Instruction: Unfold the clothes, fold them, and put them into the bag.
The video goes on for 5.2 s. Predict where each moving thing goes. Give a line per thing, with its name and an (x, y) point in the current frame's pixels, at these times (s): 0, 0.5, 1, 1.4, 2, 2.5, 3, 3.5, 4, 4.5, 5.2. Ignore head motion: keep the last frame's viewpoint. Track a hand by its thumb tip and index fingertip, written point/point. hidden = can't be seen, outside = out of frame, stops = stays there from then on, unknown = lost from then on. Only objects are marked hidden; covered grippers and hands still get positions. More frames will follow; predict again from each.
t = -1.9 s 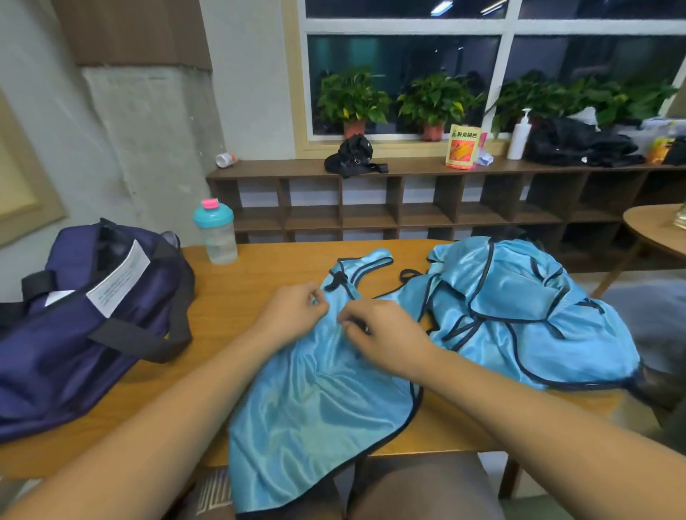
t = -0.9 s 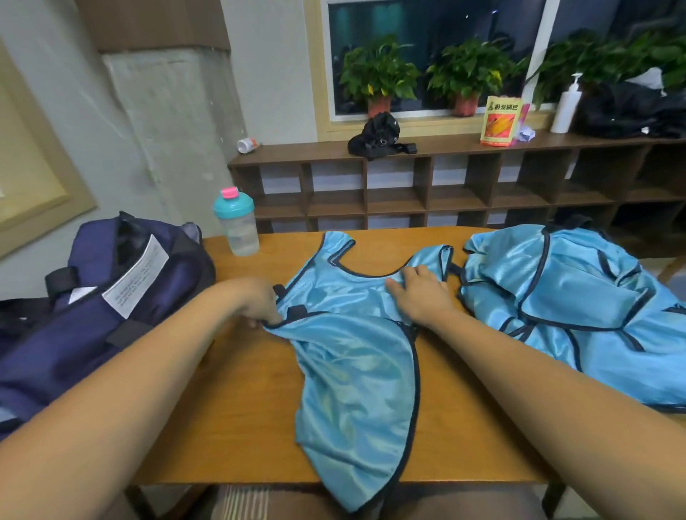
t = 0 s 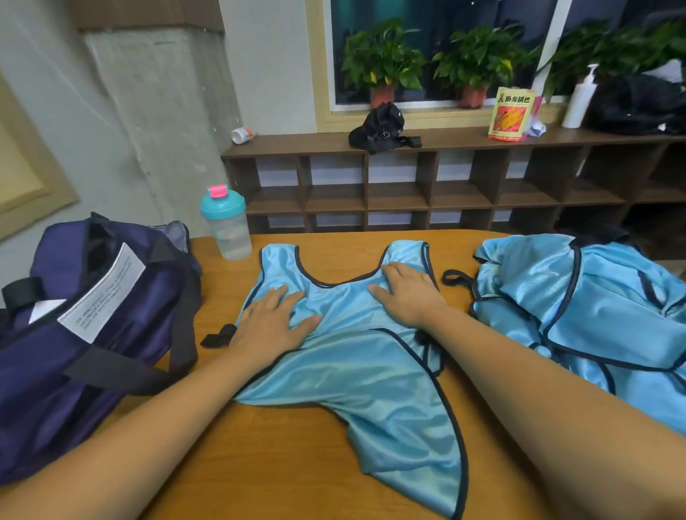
light blue vest with black trim: (359, 348) (353, 354) (358, 346) (361, 346) (372, 348) (339, 372) (330, 403) (348, 360) (357, 350) (364, 368) (352, 371)
left hand: (319, 314)/(302, 290) (281, 282)/(282, 266) (310, 268)/(298, 255) (344, 294)/(341, 288) (354, 347)/(369, 317) (267, 444)/(303, 401) (279, 375)/(294, 370) (330, 342)/(313, 315) (335, 350)/(330, 320) (296, 408)/(258, 415) (298, 420)/(308, 380)
right hand: (371, 284)/(385, 263) (378, 266)/(398, 260) (377, 268)/(395, 249) (382, 279)/(384, 267) (401, 349)/(399, 322) (388, 434)/(387, 426) (341, 445)/(338, 446) (384, 333)/(396, 309) (404, 328)/(410, 308) (481, 361)/(457, 324) (400, 430)/(396, 381)

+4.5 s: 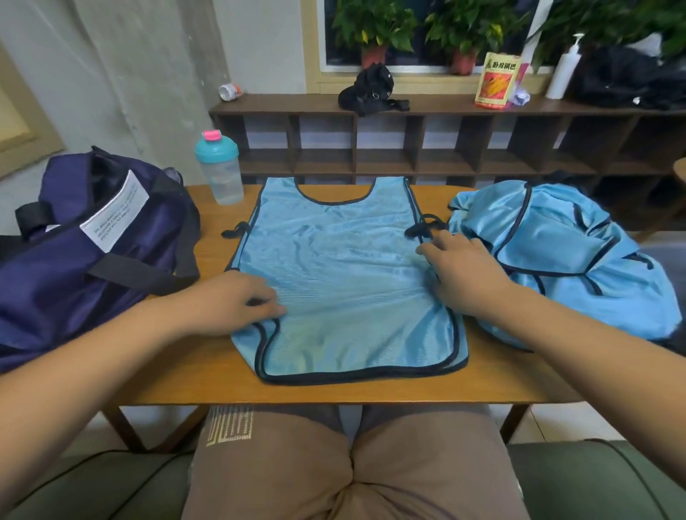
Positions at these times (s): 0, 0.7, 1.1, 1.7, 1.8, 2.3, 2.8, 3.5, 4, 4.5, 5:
light blue vest with black trim: (345, 284) (334, 284) (333, 290) (321, 298) (320, 299) (324, 300) (323, 289) (325, 280) (325, 276) (325, 290) (323, 322)
left hand: (287, 310)/(255, 316) (289, 319)/(297, 293) (265, 344)/(277, 301) (289, 279)/(283, 253) (288, 284)/(280, 258) (284, 253)/(277, 255) (281, 190)/(282, 190) (266, 191)/(271, 186) (276, 173)/(281, 166) (267, 171)/(259, 165) (247, 236)/(242, 229)
right hand: (443, 282)/(426, 253) (372, 326)/(372, 296) (401, 336)/(413, 294) (350, 270)/(363, 243) (364, 270)/(383, 248) (370, 240)/(390, 226) (386, 180)/(388, 180) (378, 182)/(379, 183) (389, 171)/(389, 165) (388, 178)/(391, 174) (410, 235)/(408, 238)

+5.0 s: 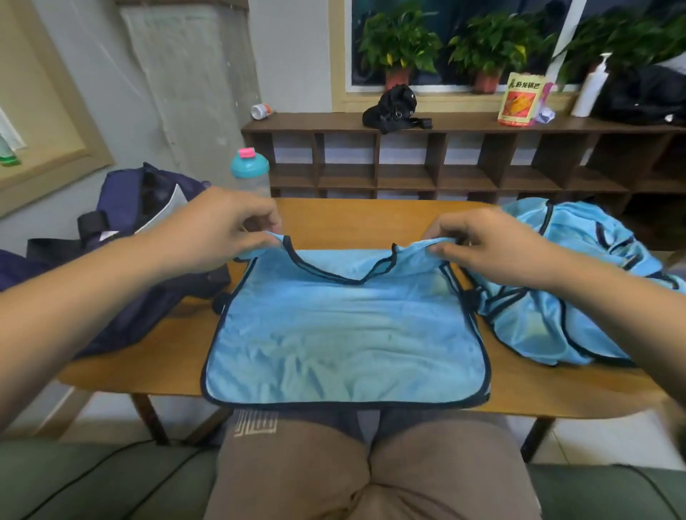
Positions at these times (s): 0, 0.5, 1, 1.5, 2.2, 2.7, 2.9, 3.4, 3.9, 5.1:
light blue vest with black trim: (346, 327) (344, 334) (347, 336) (344, 330) (342, 335) (357, 332) (367, 318) (369, 306) (371, 304) (362, 306)
left hand: (279, 245)/(276, 238) (253, 369)/(251, 356) (240, 401)/(239, 386) (284, 294)/(288, 269) (308, 264)/(296, 262) (370, 248)/(370, 238) (398, 248)/(404, 241) (407, 263)/(412, 249) (345, 353)/(345, 335) (303, 290)/(305, 281)
right hand: (431, 248)/(429, 251) (477, 360)/(450, 357) (476, 406)/(454, 400) (406, 301)/(402, 274) (409, 302)/(433, 309) (425, 337)/(461, 348) (418, 349)/(454, 363) (407, 375)/(415, 350) (417, 413)/(419, 371) (432, 276)/(432, 254)

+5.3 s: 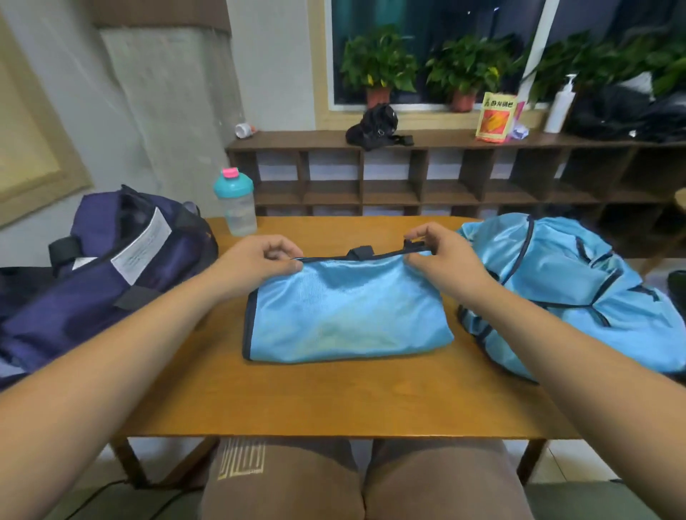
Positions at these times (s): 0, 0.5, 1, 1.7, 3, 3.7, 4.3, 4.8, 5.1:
light blue vest with black trim: (345, 308) (349, 299) (350, 301) (333, 302) (362, 301) (380, 300) (381, 299) (373, 290) (372, 288)
left hand: (303, 266)/(301, 261) (309, 259)/(304, 255) (329, 286)/(327, 276) (273, 282)/(264, 278) (329, 243)/(325, 226) (410, 273)/(409, 264) (398, 270)/(398, 254) (391, 341)/(384, 317) (377, 332)/(375, 321)
right hand: (408, 256)/(405, 238) (403, 262)/(405, 241) (377, 286)/(388, 266) (386, 289)/(398, 267) (425, 281)/(422, 266) (426, 280)/(423, 268) (412, 272)/(411, 268) (393, 293)/(396, 306) (382, 304)/(388, 304)

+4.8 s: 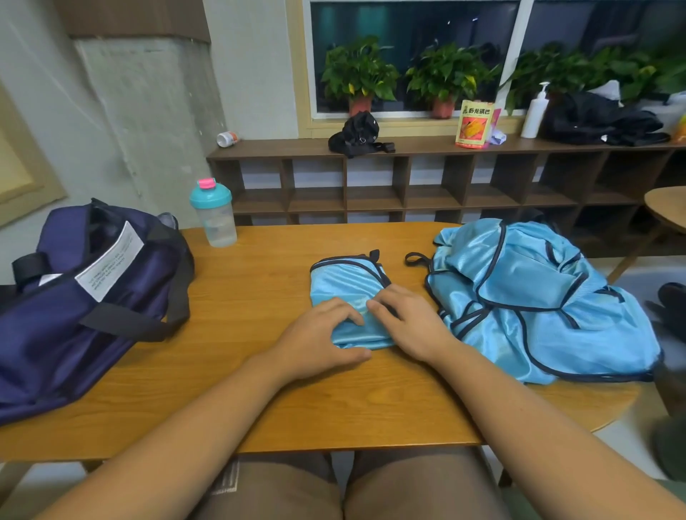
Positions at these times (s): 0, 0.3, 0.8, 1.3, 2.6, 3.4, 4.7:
light blue vest with black trim: (350, 298) (349, 297) (355, 292) (353, 301) (345, 309) (218, 263) (50, 241)
purple duffel bag: (86, 303) (86, 303) (86, 303) (86, 303) (86, 303) (86, 303) (41, 331)
left hand: (369, 349)/(362, 325) (355, 341)/(353, 330) (340, 304)/(334, 307) (315, 288)/(300, 312) (313, 282)/(305, 294) (198, 207)/(189, 214) (23, 278)/(9, 277)
right hand: (370, 301)/(373, 314) (359, 313)/(366, 312) (377, 301)/(379, 300) (385, 285)/(396, 305) (379, 297)/(385, 264) (226, 241)/(223, 239) (48, 222)/(58, 205)

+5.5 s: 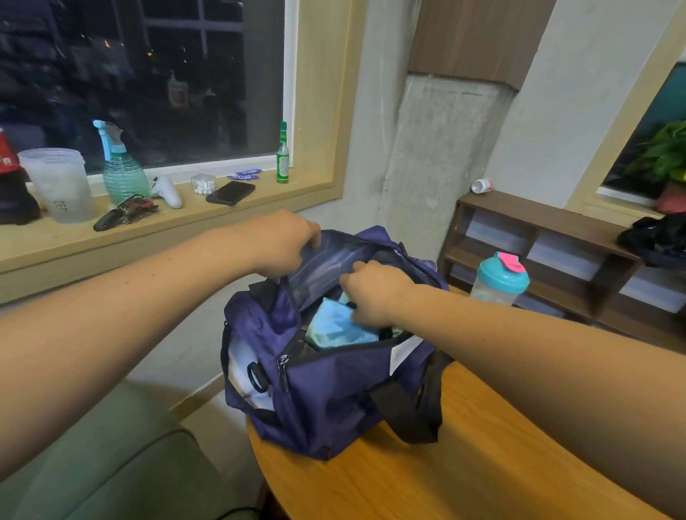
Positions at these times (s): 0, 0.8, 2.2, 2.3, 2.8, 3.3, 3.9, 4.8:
light blue vest with black trim: (341, 325) (362, 327) hidden hidden hidden hidden hidden hidden
purple duffel bag: (327, 359) (342, 358) (597, 518) stops
left hand: (290, 249)/(314, 243) (337, 272)/(342, 256) outside outside outside outside outside (636, 519)/outside
right hand: (354, 314)/(352, 295) (393, 269)/(377, 266) unknown

